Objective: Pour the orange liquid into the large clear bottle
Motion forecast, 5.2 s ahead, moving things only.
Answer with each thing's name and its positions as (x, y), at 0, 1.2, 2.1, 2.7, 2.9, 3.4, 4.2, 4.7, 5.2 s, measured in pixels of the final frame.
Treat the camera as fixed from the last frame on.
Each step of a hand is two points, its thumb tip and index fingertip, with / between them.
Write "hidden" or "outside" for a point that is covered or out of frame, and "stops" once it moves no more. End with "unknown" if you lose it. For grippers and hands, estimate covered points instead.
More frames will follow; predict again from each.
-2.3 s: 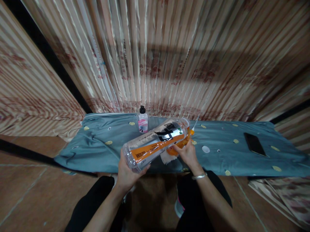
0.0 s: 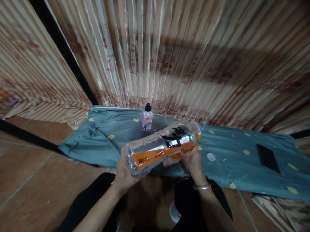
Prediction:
left hand: (146, 165)/(135, 151) (151, 168)/(138, 149) (152, 169)/(137, 152) (151, 167)/(137, 152) stops

